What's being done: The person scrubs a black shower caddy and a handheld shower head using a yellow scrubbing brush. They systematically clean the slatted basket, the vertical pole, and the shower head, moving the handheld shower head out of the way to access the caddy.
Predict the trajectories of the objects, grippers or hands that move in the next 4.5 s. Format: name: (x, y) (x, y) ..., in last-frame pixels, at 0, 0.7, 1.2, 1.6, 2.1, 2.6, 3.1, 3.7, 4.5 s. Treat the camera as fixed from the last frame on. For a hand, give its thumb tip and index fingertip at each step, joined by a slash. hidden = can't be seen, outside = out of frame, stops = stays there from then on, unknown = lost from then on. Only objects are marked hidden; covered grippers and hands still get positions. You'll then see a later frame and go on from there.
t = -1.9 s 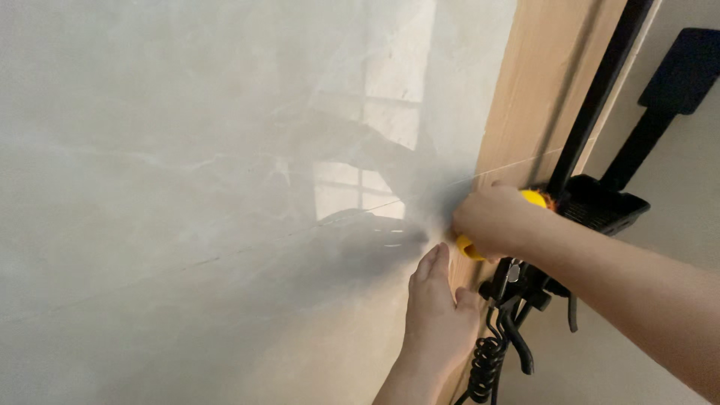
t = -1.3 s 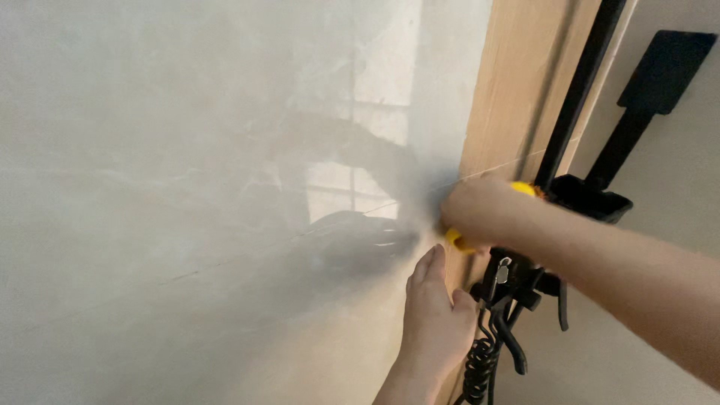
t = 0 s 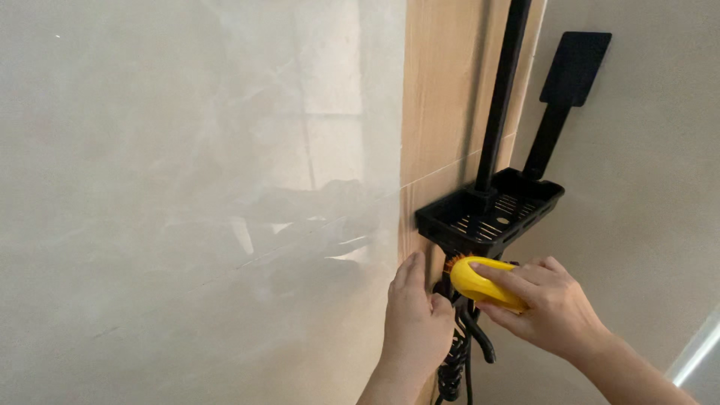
yellow scrubbing brush with orange bristles: (488, 282) (520, 271) (474, 276) (480, 274) (480, 271) (487, 272) (484, 264) (483, 261) (492, 272)
left hand: (438, 298)/(414, 252) (475, 250)/(472, 225) (479, 252)/(473, 238) (485, 248)/(470, 227) (488, 330)/(482, 284) (469, 339)/(451, 293) (461, 336)/(452, 289) (463, 327)/(456, 286) (463, 322)/(456, 283)
right hand: (477, 307)/(475, 262) (535, 253)/(535, 250) (490, 254)/(487, 247) (493, 253)/(492, 248) (480, 257)/(492, 254) (480, 281)/(488, 252) (480, 275)/(477, 245) (478, 274)/(481, 248) (489, 283)/(485, 250)

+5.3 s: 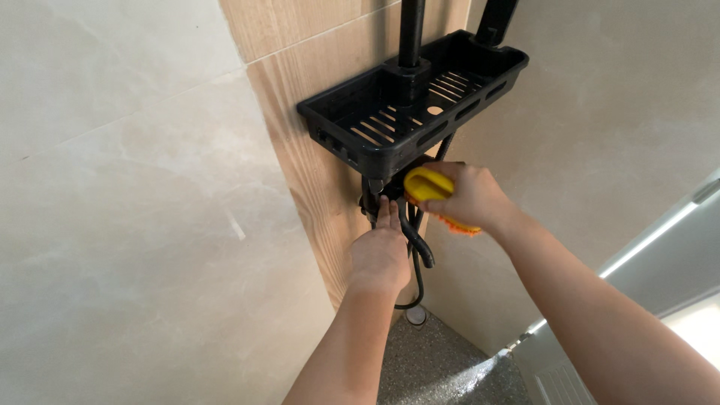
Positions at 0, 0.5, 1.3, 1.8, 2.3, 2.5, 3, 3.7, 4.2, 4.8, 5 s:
yellow scrubbing brush with orange bristles: (436, 195) (418, 196) (412, 199) (419, 193) (434, 200) (399, 193) (400, 191) (399, 200) (402, 205) (398, 198) (402, 203)
left hand: (391, 258)/(387, 203) (392, 251)/(389, 199) (372, 215)/(355, 189) (378, 234)/(358, 197) (382, 248)/(379, 219) (390, 258)/(378, 213) (388, 251)/(382, 215) (376, 262)/(381, 209) (376, 257)/(381, 210) (380, 247)/(382, 209) (377, 248)/(381, 210)
right hand: (422, 208)/(430, 166) (410, 212)/(419, 168) (402, 215)/(415, 172) (405, 208)/(416, 167) (418, 212)/(440, 177) (389, 206)/(397, 170) (389, 206)/(410, 173) (408, 228)/(407, 173) (409, 231)/(405, 167) (403, 226)/(403, 169) (413, 235)/(408, 172)

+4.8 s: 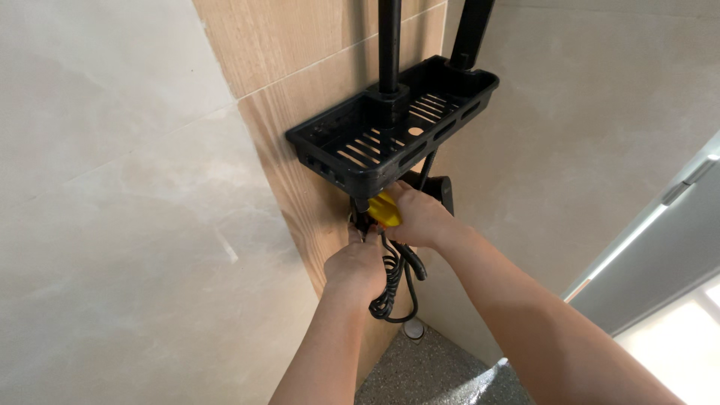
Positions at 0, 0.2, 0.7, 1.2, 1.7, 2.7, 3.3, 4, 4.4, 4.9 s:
yellow scrubbing brush with orange bristles: (384, 210) (388, 215) (394, 221) (418, 211) (400, 227) (392, 220) (394, 229) (412, 251) (429, 238) (431, 236)
left hand: (369, 258)/(370, 222) (366, 259)/(369, 223) (365, 264)/(372, 227) (367, 260)/(368, 238) (369, 257)/(369, 252) (362, 274)/(369, 226) (354, 286)/(370, 231) (355, 281)/(371, 229) (353, 276)/(368, 230) (351, 273)/(368, 231)
right hand: (390, 237)/(387, 183) (400, 245)/(392, 185) (403, 250)/(401, 191) (421, 240)/(427, 184) (410, 259)/(408, 200) (398, 248)/(394, 194) (379, 242)/(419, 202) (400, 267)/(439, 228) (417, 239)/(454, 218) (419, 243)/(455, 203)

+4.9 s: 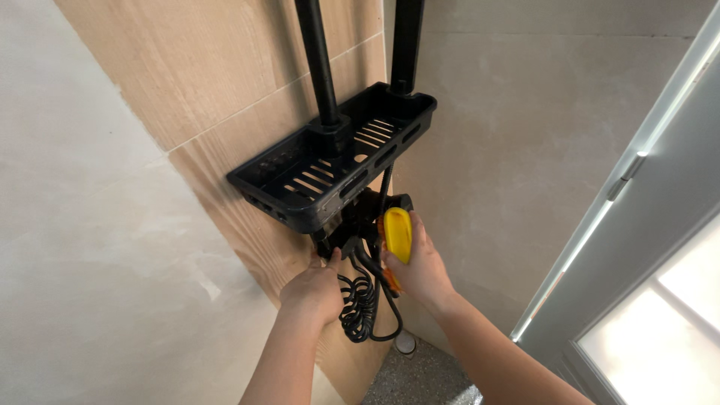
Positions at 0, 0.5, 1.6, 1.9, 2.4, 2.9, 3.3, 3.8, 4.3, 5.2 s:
yellow scrubbing brush with orange bristles: (395, 244) (363, 241) (420, 227) (413, 223) (420, 240) (420, 241) (432, 182) (417, 210) (394, 278) (406, 282)
left hand: (320, 291)/(334, 247) (321, 290)/(335, 245) (328, 292)/(336, 247) (321, 294)/(337, 247) (324, 296)/(336, 248) (325, 300)/(334, 249) (315, 311)/(336, 253) (321, 309)/(334, 254) (324, 298)/(339, 249) (322, 299)/(337, 251)
right hand: (384, 253)/(414, 209) (383, 271)/(364, 219) (409, 230)/(437, 199) (399, 230)/(429, 192) (406, 239)/(436, 220) (408, 238)/(438, 219) (412, 191)/(457, 151) (405, 219)/(437, 182) (388, 293)/(402, 265) (396, 298)/(413, 269)

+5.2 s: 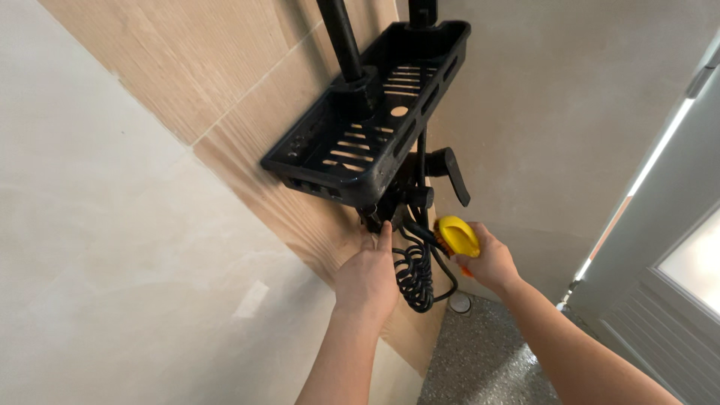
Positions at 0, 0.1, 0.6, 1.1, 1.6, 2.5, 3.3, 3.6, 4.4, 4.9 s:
yellow scrubbing brush with orange bristles: (457, 240) (440, 231) (423, 232) (418, 230) (411, 246) (416, 248) (414, 244) (417, 238) stops
right hand: (449, 259)/(461, 225) (440, 253)/(448, 217) (413, 235)/(433, 208) (406, 221)/(425, 217) (399, 235)/(419, 226) (407, 236)/(421, 221) (409, 225)/(423, 215) (414, 212)/(428, 210) (418, 216)/(424, 212) (409, 223)/(421, 213)

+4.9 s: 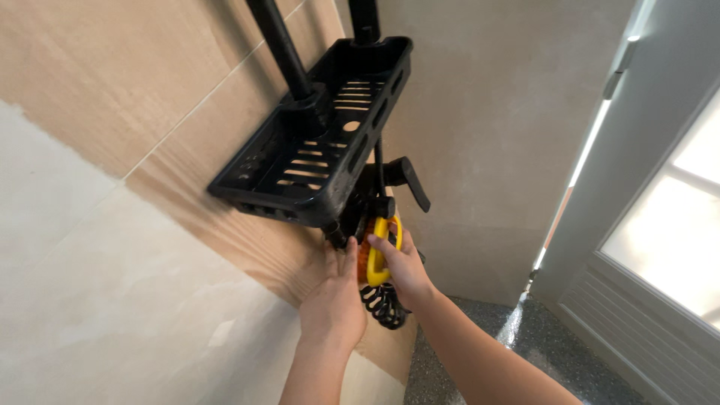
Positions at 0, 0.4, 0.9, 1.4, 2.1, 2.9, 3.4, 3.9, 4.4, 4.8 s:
yellow scrubbing brush with orange bristles: (379, 249) (384, 249) (391, 256) (402, 257) (411, 270) (434, 277) (438, 249) (440, 242) (432, 234) (437, 237)
left hand: (345, 300)/(348, 237) (345, 301)/(346, 237) (343, 305)/(346, 241) (341, 300)/(346, 238) (342, 300)/(345, 236) (340, 299)/(346, 236) (351, 296)/(347, 231) (354, 282)/(347, 228) (367, 276)/(349, 226) (361, 278)/(348, 222)
right hand: (373, 235)/(385, 223) (378, 234)/(383, 221) (381, 248)/(391, 232) (392, 266)/(415, 232) (402, 276)/(428, 244) (425, 268)/(438, 260) (430, 241)/(437, 234) (429, 232)/(426, 235) (421, 223)/(420, 225) (429, 226)/(427, 226)

